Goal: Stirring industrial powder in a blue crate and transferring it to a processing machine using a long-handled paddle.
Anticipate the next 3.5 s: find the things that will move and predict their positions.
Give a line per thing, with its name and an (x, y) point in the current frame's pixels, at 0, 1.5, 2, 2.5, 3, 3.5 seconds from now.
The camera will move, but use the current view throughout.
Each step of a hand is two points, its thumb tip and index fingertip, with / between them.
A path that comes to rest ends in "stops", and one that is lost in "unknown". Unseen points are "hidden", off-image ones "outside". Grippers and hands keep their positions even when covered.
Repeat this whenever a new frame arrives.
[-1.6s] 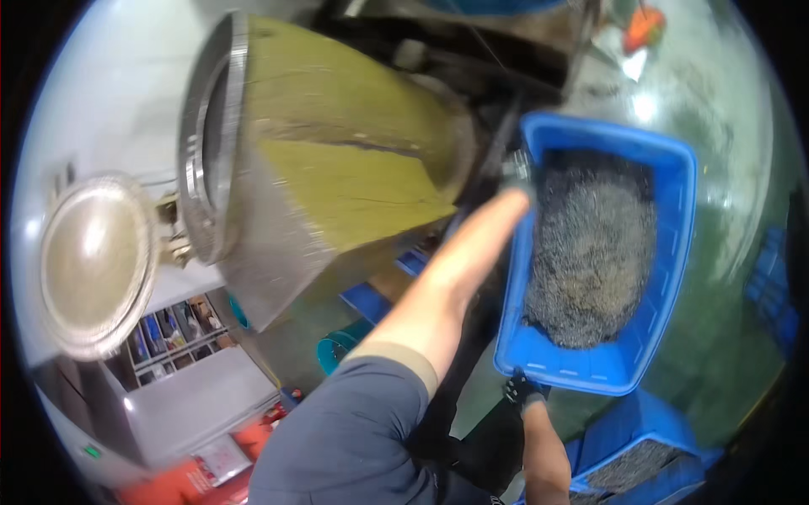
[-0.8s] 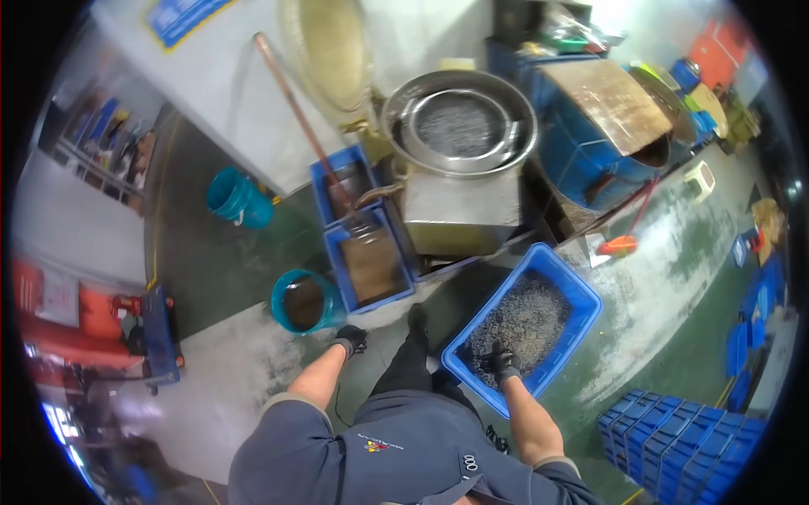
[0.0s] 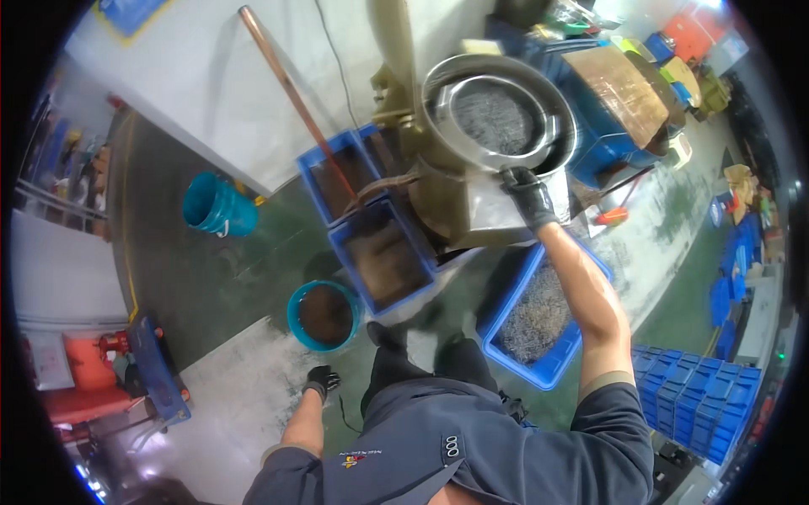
left hand: (328, 363)/(333, 366) (378, 359)/(379, 361) (384, 373)/(386, 375) (384, 367)/(385, 369) (382, 365)/(383, 366) (375, 353)/(375, 355)
right hand: (509, 173)/(512, 175) (509, 129)/(500, 108) (503, 120)/(501, 116) (504, 126)/(500, 122) (473, 135)/(469, 132) (514, 129)/(514, 126)

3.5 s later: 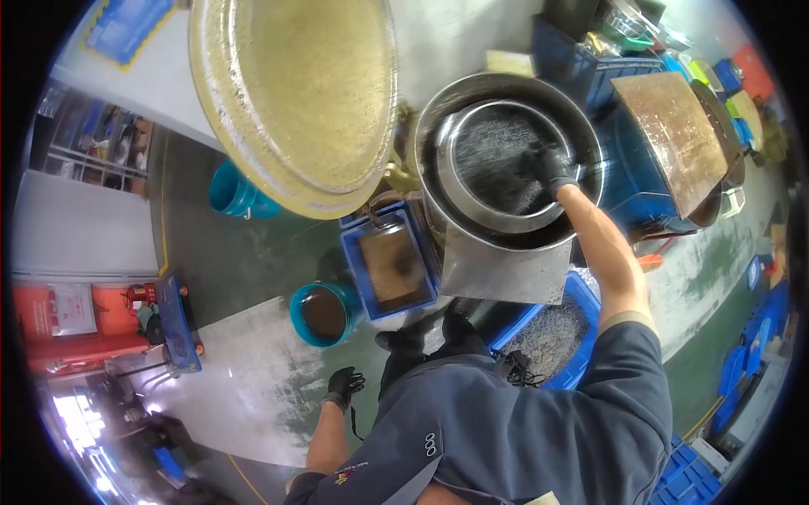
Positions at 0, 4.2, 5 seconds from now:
long wooden-handled scoop: hidden (297, 159) (255, 240)
left hand: (351, 369)/(353, 368) (329, 165)/(327, 161) (335, 218)/(330, 209)
right hand: (525, 163)/(527, 157) (469, 207)/(471, 197) (422, 231)/(431, 210)

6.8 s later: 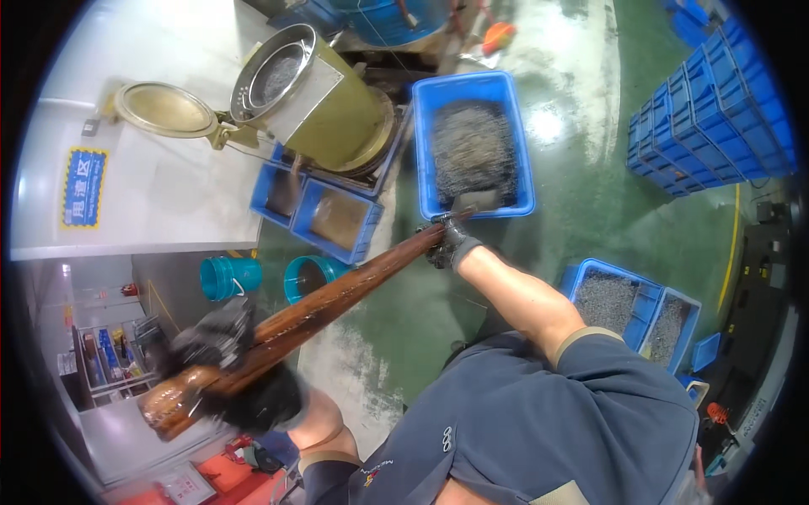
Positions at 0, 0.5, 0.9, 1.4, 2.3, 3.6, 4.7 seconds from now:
long wooden-handled scoop: (348, 290) (409, 383) (414, 370) (439, 333) (459, 281) (419, 306) (284, 301)
left hand: (192, 403)/(178, 336) outside/(392, 496) (384, 491)/(384, 471) (426, 439)/(417, 428) (447, 428)/(439, 421) (390, 451)/(376, 441) (245, 447)/(253, 437)
right hand: (433, 220)/(425, 222) (421, 265)/(416, 273) (414, 272)/(412, 279) (437, 275)/(437, 278) (451, 235)/(448, 238) (419, 251)/(420, 251) (305, 189)/(305, 191)

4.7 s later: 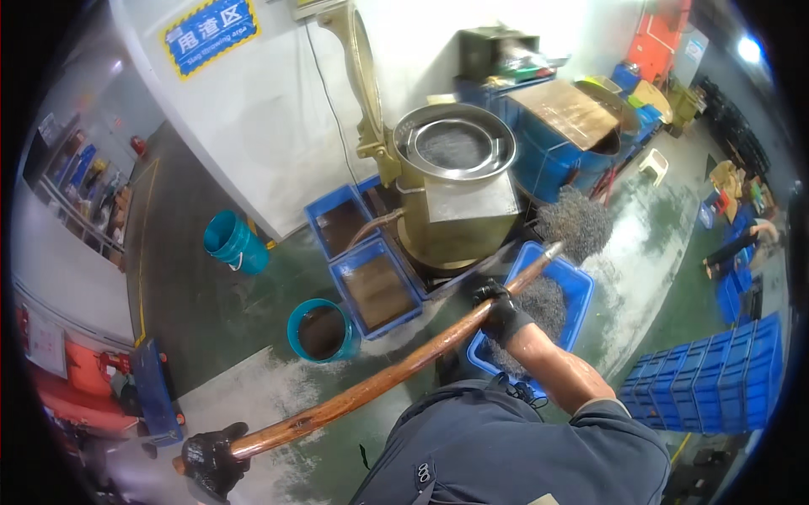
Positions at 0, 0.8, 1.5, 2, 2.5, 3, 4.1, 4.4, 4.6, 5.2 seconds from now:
long wooden-handled scoop: (404, 369) (359, 232) (332, 96) (309, 106) (341, 229) (362, 257) (363, 254) (362, 275) (347, 267) (382, 270)
left hand: (219, 441)/(229, 431) (212, 414)/(189, 374) (136, 34)/outside (49, 132)/(74, 93) (187, 405)/(167, 399) (263, 433)/(261, 427) (273, 437)/(269, 425) (265, 461)/(264, 452) (261, 425)/(260, 424) (303, 433)/(301, 427)
right hand: (482, 286)/(483, 289) (400, 175)/(399, 180) (394, 146)/(392, 136) (397, 147)/(390, 127) (391, 187)/(385, 181) (386, 222)/(374, 218) (395, 217)/(381, 215) (394, 235)/(383, 234) (388, 224)/(374, 225) (412, 221)/(399, 218)

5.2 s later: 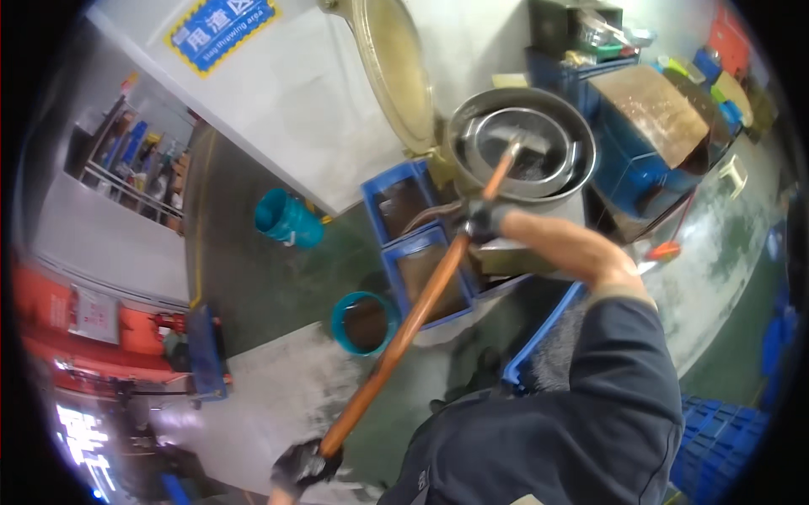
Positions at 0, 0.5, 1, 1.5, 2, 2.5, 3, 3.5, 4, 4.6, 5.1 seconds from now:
long wooden-handled scoop: (420, 309) (360, 278) (353, 281) (365, 310) (390, 303) (402, 295) (419, 411) (558, 347) (610, 364) (414, 435) (453, 426)
left hand: (316, 457)/(316, 448) (230, 434)/(247, 432) (173, 423)/(192, 432) (235, 467)/(221, 449) (283, 456)/(277, 446) (291, 441)/(286, 433) (263, 415)/(269, 403) (406, 364)/(487, 348) (657, 312)/(680, 303) (361, 477)/(373, 471) (426, 500)/(432, 497)
right hand: (467, 243)/(453, 236) (420, 241)/(409, 229) (425, 233)/(414, 223) (431, 251)/(423, 242) (450, 245)/(433, 235) (450, 250)/(440, 237) (485, 396)/(489, 392) (533, 374)/(540, 371) (554, 361)/(561, 360) (489, 406)/(501, 399) (515, 398)/(509, 391)

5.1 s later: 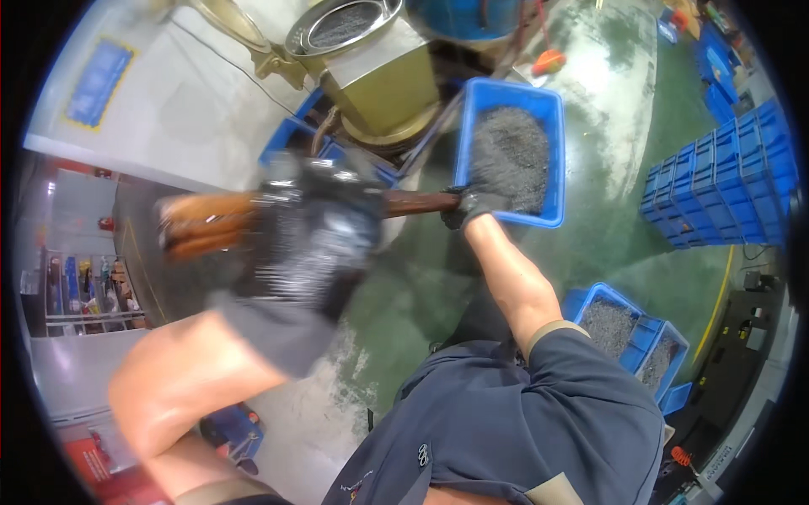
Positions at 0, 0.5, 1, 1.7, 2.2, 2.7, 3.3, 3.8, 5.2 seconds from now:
long wooden-handled scoop: (392, 203) (407, 304) (442, 296) (461, 269) (462, 265) (457, 286) (387, 278) (327, 179) (317, 134)
left hand: (346, 191)/(345, 174) (340, 405)/(336, 387) (387, 423)/(369, 399) (383, 423)/(378, 411) (422, 398)/(400, 380) (402, 417)/(380, 400) (301, 387)/(289, 365) (260, 333)/(248, 311) (318, 313)/(300, 298)
right hand: (462, 188)/(457, 194) (439, 239)/(439, 241) (454, 248)/(454, 250) (460, 236)/(459, 240) (466, 220)/(465, 220) (465, 236)/(465, 235) (443, 186)/(444, 190) (362, 99)/(365, 101) (310, 84)/(305, 88)

